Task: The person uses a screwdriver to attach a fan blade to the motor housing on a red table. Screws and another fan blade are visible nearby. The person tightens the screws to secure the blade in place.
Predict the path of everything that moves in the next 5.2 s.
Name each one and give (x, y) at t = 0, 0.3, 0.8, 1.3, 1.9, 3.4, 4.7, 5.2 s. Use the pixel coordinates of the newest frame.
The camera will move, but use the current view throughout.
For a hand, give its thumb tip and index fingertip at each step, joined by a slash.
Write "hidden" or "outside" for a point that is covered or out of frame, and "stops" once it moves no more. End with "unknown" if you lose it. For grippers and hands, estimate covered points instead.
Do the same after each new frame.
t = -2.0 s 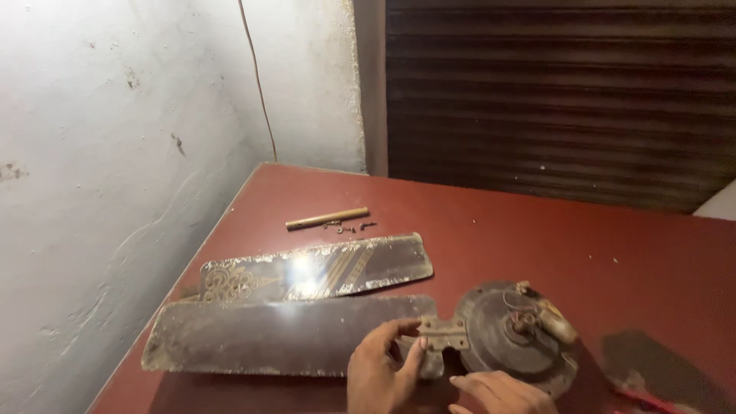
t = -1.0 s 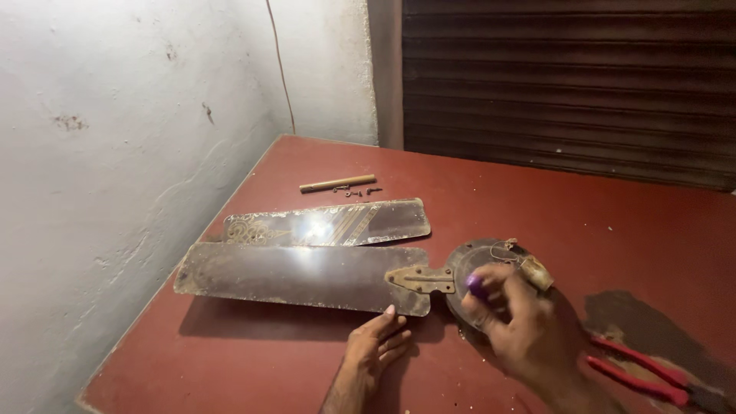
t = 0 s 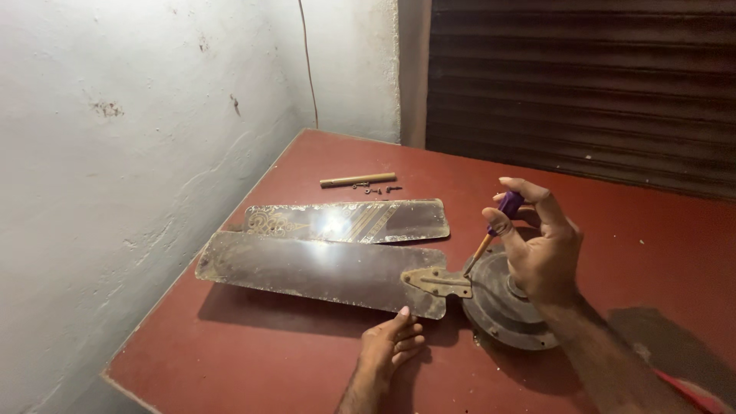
purple-handled screwdriver: (493, 230) (487, 228) (483, 229) (481, 233) (483, 233) (483, 234) (472, 240) (470, 226)
right hand: (485, 215)/(501, 184) (479, 216)/(492, 184) (474, 213)/(484, 185) (471, 220)/(479, 193) (476, 217)/(485, 192) (476, 220)/(485, 196) (482, 188)/(491, 220) (489, 178)/(479, 191)

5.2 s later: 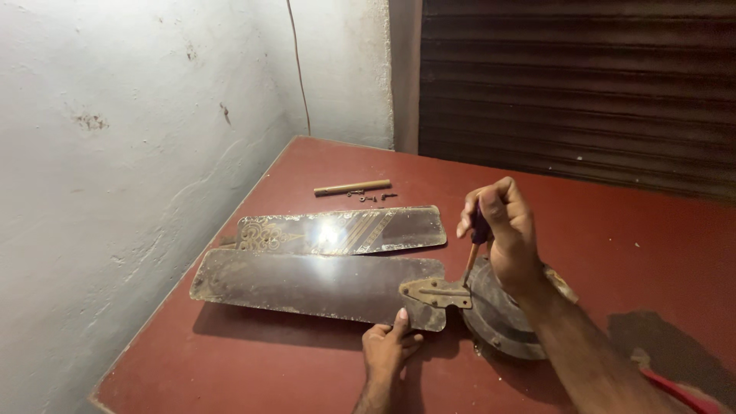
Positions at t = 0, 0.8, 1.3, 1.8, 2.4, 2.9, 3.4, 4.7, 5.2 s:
right hand: (494, 191)/(484, 204) (489, 194)/(491, 210) (503, 186)/(474, 202) (492, 195)/(482, 206) (511, 192)/(477, 215) (498, 193)/(482, 205) (506, 196)/(475, 209) (507, 190)/(476, 214) (495, 197)/(482, 206)

